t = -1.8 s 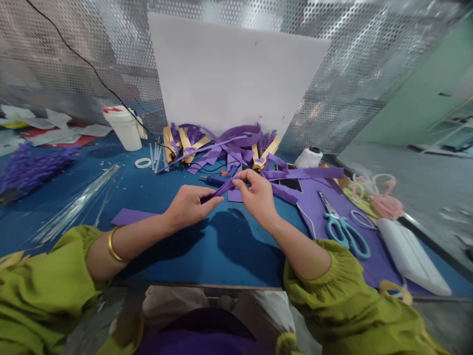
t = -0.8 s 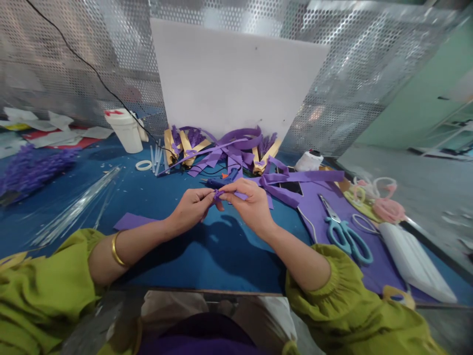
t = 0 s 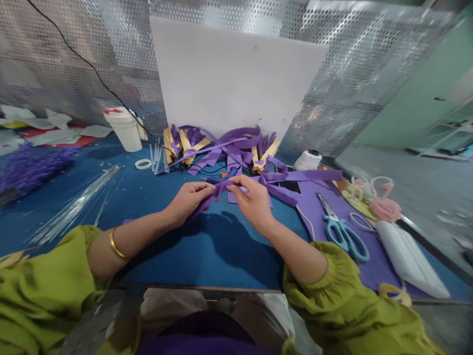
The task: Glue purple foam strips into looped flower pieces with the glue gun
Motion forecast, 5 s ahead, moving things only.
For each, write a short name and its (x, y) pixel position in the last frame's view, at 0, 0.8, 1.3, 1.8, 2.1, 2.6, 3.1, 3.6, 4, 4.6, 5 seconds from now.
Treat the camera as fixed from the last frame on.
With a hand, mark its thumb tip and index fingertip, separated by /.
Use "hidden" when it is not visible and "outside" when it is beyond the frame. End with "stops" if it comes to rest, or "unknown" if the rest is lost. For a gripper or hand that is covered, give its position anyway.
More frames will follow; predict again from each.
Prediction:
left hand: (220, 186)/(220, 199) (218, 194)/(214, 206) (216, 189)/(217, 202) (219, 191)/(221, 202) (221, 190)/(222, 201) (221, 187)/(221, 200) (225, 199)/(219, 200) (215, 192)/(214, 202) (213, 188)/(213, 199) (217, 187)/(214, 203) (218, 190)/(217, 200)
right hand: (228, 185)/(225, 187) (233, 181)/(232, 186) (219, 192)/(216, 195) (220, 191)/(215, 186) (221, 193)/(216, 191) (228, 188)/(224, 188) (233, 184)/(230, 185) (231, 184)/(230, 184) (215, 198)/(213, 198) (217, 195)/(214, 187) (226, 188)/(224, 188)

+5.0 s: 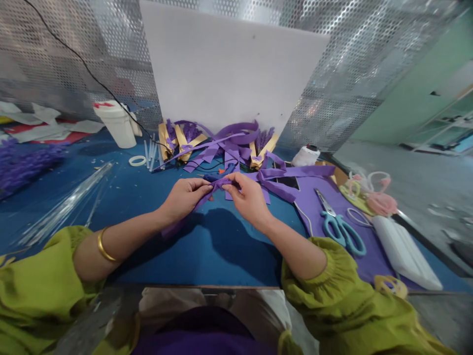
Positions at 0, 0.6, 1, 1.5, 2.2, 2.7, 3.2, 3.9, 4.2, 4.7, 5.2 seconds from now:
left hand: (215, 186)/(214, 198) (214, 192)/(212, 200) (212, 191)/(211, 200) (211, 185)/(209, 200) (214, 188)/(212, 200) (213, 188)/(212, 197) (215, 194)/(212, 201) (209, 186)/(208, 198) (211, 186)/(211, 198) (213, 186)/(211, 200) (210, 183)/(211, 188)
right hand: (223, 185)/(221, 184) (225, 184)/(224, 185) (225, 184)/(224, 185) (213, 195)/(213, 191) (216, 193)/(211, 187) (225, 184)/(225, 184) (225, 185)/(225, 185) (212, 198)/(212, 194) (216, 193)/(214, 183) (216, 193)/(212, 189) (226, 182)/(226, 182)

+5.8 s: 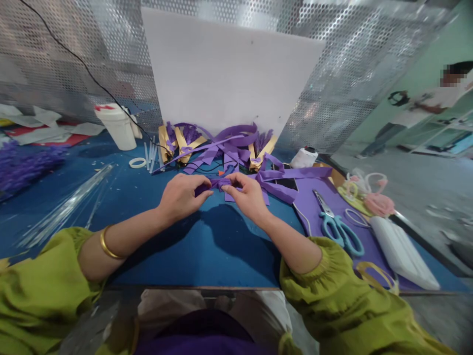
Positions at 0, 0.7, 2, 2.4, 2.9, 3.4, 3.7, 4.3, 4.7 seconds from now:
purple foam strip: (218, 183) (218, 182) (213, 194) (216, 187) (217, 189) (213, 189) (215, 186) stops
right hand: (223, 186)/(224, 185) (224, 185)/(224, 183) (214, 197)/(213, 193) (216, 194)/(215, 180) (216, 196)/(210, 184) (219, 191)/(215, 187) (223, 188)/(220, 183) stops

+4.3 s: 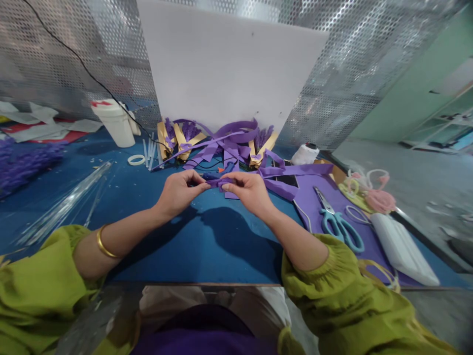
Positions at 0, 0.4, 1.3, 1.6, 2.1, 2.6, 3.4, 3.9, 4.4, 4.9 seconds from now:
purple foam strip: (217, 182) (217, 181) (215, 190) (215, 190) (216, 187) (230, 172) stops
left hand: (212, 184)/(205, 188) (210, 185)/(208, 181) (211, 189)/(215, 190) (210, 189)/(213, 191) (210, 186)/(213, 187) (228, 177)/(229, 169) (223, 176)/(226, 182) (225, 176)/(223, 181) (227, 173)/(224, 175) (224, 172)/(222, 172)
right hand: (222, 186)/(219, 182) (222, 185)/(220, 180) (214, 196)/(216, 190) (212, 195)/(215, 188) (215, 191)/(209, 181) (232, 172)/(231, 163) (230, 176)/(228, 168) (231, 174)/(230, 166) (232, 173)/(234, 167) (227, 178)/(230, 171)

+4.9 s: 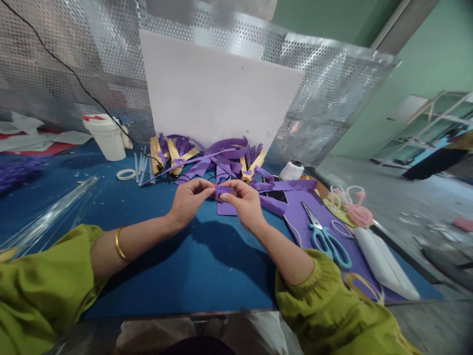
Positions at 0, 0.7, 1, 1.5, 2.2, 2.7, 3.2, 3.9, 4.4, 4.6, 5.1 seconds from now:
purple foam strip: (222, 192) (222, 193) (215, 200) (213, 204) (208, 205) (210, 203) (213, 196) (205, 203) (210, 207) (213, 206) (281, 173)
left hand: (216, 189)/(214, 189) (220, 193)/(218, 195) (216, 182)/(219, 193) (220, 183)/(216, 204) (219, 190)/(208, 203) (218, 192)/(210, 202) (216, 182)/(209, 197) (215, 197)/(212, 199) (208, 178)/(212, 209) (206, 179)/(214, 208) (221, 196)/(223, 208)
right hand: (220, 196)/(222, 187) (221, 195)/(217, 187) (215, 201)/(207, 194) (212, 202)/(207, 202) (214, 204)/(207, 201) (214, 204)/(210, 199) (221, 198)/(215, 193) (206, 210)/(201, 194) (212, 212)/(205, 204) (216, 209)/(214, 205) (279, 165)/(285, 165)

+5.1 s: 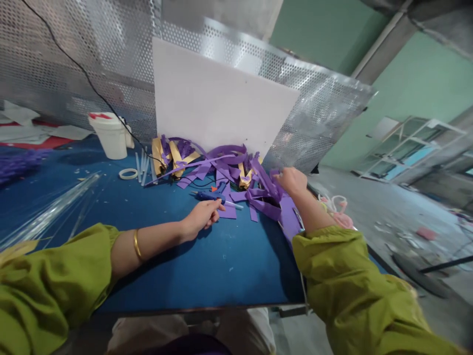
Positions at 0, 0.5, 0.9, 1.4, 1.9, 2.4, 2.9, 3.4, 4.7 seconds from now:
purple foam strip: (276, 180) hidden hidden hidden hidden (284, 192) stops
purple foam strip: hidden (231, 150) (253, 123) (233, 190) (198, 205) (172, 211) (151, 222) (150, 231) (153, 231)
left hand: (223, 200)/(224, 211) (226, 209)/(225, 213) (226, 211)/(226, 214) (231, 193)/(229, 180) (168, 201)/(162, 202) (219, 211)/(219, 208) (217, 210)/(213, 214) (221, 219)/(219, 221) (217, 220)/(219, 220)
right hand: (275, 173)/(280, 174) (241, 161)/(241, 159) (266, 119)/(265, 122) (236, 184)/(232, 189) (234, 210)/(231, 203) (227, 215)/(222, 207) (225, 218)/(218, 212) (224, 215)/(226, 216) (225, 215)/(226, 214)

